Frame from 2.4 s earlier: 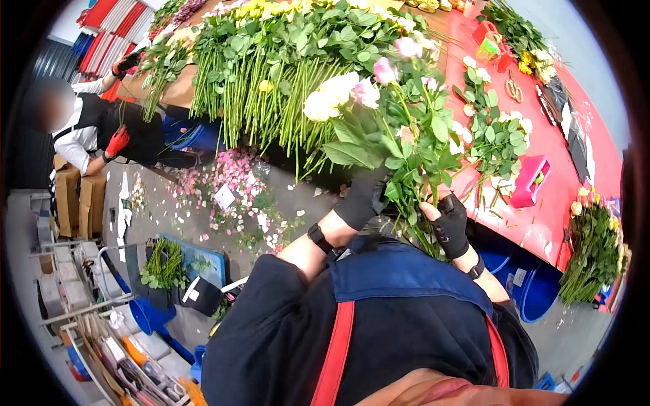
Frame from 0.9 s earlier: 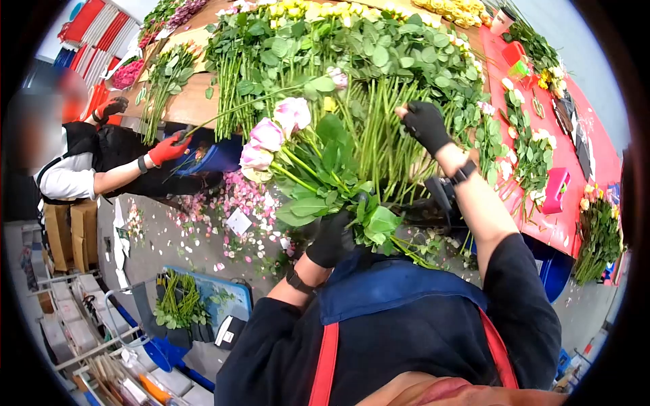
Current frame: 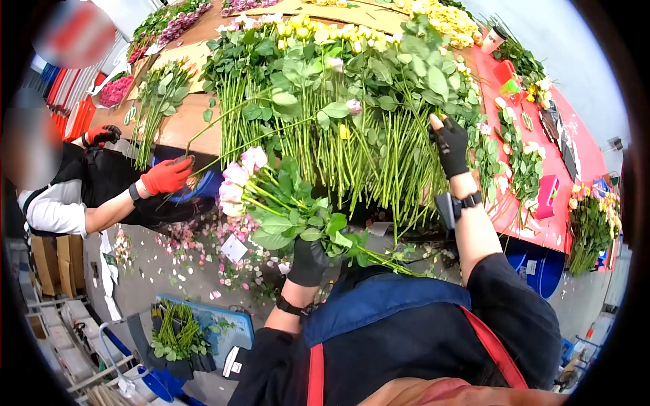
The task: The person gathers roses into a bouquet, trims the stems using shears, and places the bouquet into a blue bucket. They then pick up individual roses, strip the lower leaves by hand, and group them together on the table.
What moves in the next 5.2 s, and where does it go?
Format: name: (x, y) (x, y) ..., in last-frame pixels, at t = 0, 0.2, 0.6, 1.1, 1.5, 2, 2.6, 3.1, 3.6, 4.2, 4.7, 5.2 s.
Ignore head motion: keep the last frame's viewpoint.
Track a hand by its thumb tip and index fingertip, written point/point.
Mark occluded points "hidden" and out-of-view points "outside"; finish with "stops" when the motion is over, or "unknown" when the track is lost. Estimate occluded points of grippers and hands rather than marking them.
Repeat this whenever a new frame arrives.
mixed pink, cream and yellow rose bouquet: (292, 210) (311, 196) (339, 187) (296, 242) (253, 281) (236, 286) (355, 194) (371, 211) (264, 223) (215, 200) (211, 183) (211, 194)
pair of long-stemmed pale pink roses: (284, 110) (284, 110) (284, 110) (284, 110) (287, 126) (326, 103) (497, 160) (506, 177) hidden hidden hidden hidden
left hand: (313, 221)/(320, 208) (335, 203)/(345, 192) (370, 210)/(370, 198) (316, 244)/(326, 230) (267, 281)/(272, 269) (248, 279)/(252, 267) (375, 213)/(370, 198) (386, 240)/(382, 227) (289, 246)/(286, 232) (228, 209)/(228, 200) (228, 194)/(232, 182) (218, 198)/(227, 189)
right hand: (434, 118)/(435, 124) (446, 155)/(442, 159) (413, 221)/(411, 213) (398, 210)/(398, 208) (266, 144)/(266, 154) (293, 118)/(294, 132) (502, 183)/(503, 179) (433, 165)/(434, 162) (322, 106)/(329, 106) (295, 109)/(300, 108) (288, 101)/(300, 101) (316, 90)/(324, 91)

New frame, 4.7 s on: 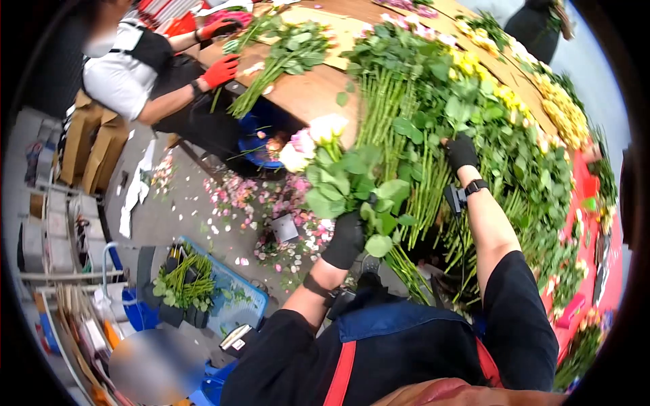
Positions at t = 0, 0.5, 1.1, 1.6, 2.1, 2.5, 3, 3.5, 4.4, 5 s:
mixed pink, cream and yellow rose bouquet: (347, 185) (336, 194) (383, 179) (355, 195) (311, 221) (311, 214) (306, 205) (408, 213) (546, 300) (584, 271)
left hand: (364, 207)/(370, 195) (346, 203)/(358, 198) (396, 210)/(404, 201) (367, 220)/(375, 213) (328, 232)/(330, 224) (325, 226)/(330, 218) (322, 219)/(332, 212) (414, 256)/(419, 241) (556, 330)/(558, 333) (582, 312)/(584, 313)
right hand: (444, 137)/(452, 142) (492, 155)/(494, 157) (417, 237)/(417, 227) (387, 252)/(394, 243) (377, 91)/(395, 96) (382, 91)/(391, 92) (436, 114)/(427, 114) (467, 301)/(470, 288) (532, 362)/(543, 356) (564, 346)/(576, 336)

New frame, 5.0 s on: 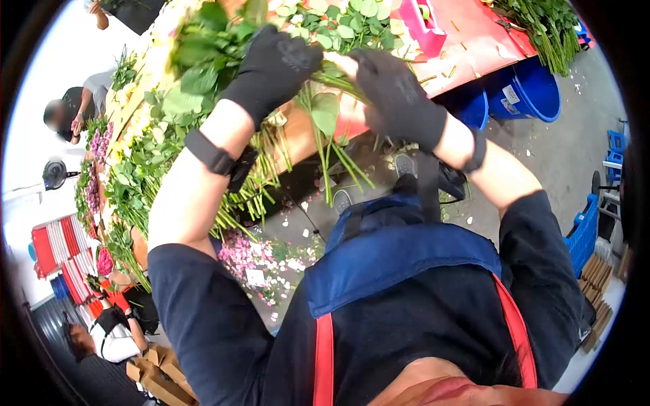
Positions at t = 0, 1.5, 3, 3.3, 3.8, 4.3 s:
mixed pink, cream and yellow rose bouquet: (249, 56) (402, 98) (379, 79) (451, 1) (479, 16) (479, 16)
left hand: (298, 62)/(307, 52) (472, 58)/(459, 49) (463, 58)/(456, 56) (522, 44)/(523, 32) (363, 87)/(345, 82) (371, 76)/(364, 83)
right hand: (353, 118)/(345, 76) (456, 43)/(449, 33) (507, 87)/(500, 67) (506, 68)/(508, 60) (443, 56)/(442, 54) (393, 58)/(396, 62)

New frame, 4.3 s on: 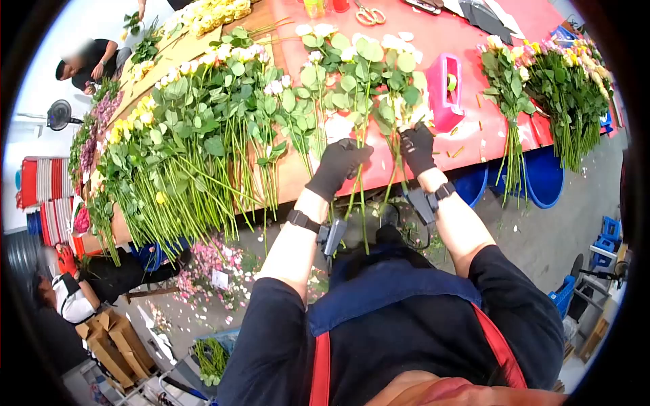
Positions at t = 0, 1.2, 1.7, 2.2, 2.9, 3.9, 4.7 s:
mixed white, pink and yellow rose bouquet: (371, 96) (379, 93) (320, 144) (246, 231) (215, 232) (201, 234) (148, 248)
left hand: (371, 150)/(362, 154) (394, 150)/(388, 145) (318, 174)/(324, 169) (246, 222)/(255, 218) (220, 231)/(226, 229) (204, 241)/(212, 227) (148, 250)/(153, 240)
right hand: (402, 129)/(404, 133) (397, 128)/(405, 135) (368, 209)/(372, 207) (316, 158)/(330, 155) (311, 153)/(316, 152) (254, 260)/(234, 246) (184, 178)/(190, 174)

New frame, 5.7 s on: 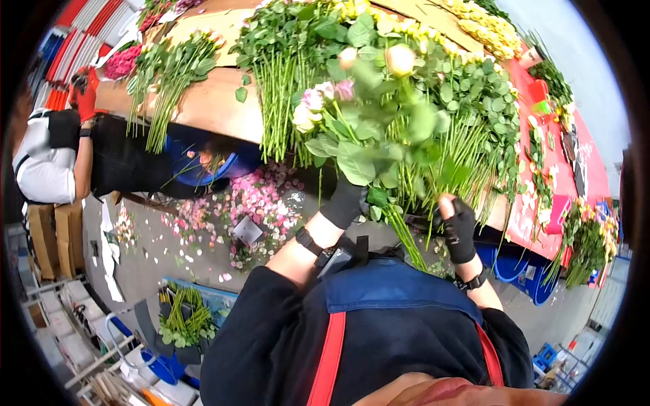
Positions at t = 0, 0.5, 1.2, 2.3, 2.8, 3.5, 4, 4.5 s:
mixed white, pink and yellow rose bouquet: (355, 152) (337, 152) (297, 166) (292, 168) (263, 178) (231, 201) (229, 193) (306, 152)
left hand: (369, 158)/(379, 157) (340, 164)/(353, 155) (308, 173)/(313, 159) (304, 181)/(310, 166) (277, 190)/(286, 179) (250, 206)/(249, 199) (248, 191)/(251, 181) (336, 172)/(343, 164)
right hand: (442, 199)/(439, 199) (385, 200)/(385, 199) (384, 100)/(395, 99) (350, 211)/(350, 203) (321, 222)/(324, 217) (295, 71)/(301, 67) (328, 78)/(333, 80) (369, 232)/(374, 220)

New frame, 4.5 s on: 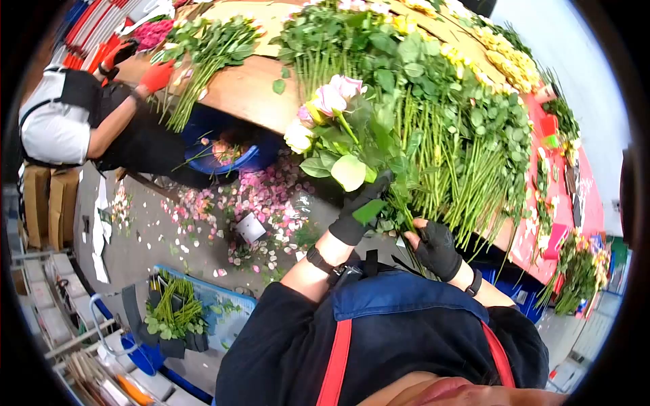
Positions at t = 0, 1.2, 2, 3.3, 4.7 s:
mixed white, pink and yellow rose bouquet: (357, 152) (553, 262) (560, 272) (557, 274) (572, 254)
left hand: (384, 176)/(388, 169) (553, 280)/(553, 273) (562, 285)/(561, 276) (555, 287)/(554, 278) (542, 226)/(537, 222)
right hand: (409, 236)/(416, 224) (557, 281)/(556, 275) (564, 271)/(567, 266) (554, 286)/(552, 283) (538, 259)/(538, 260)

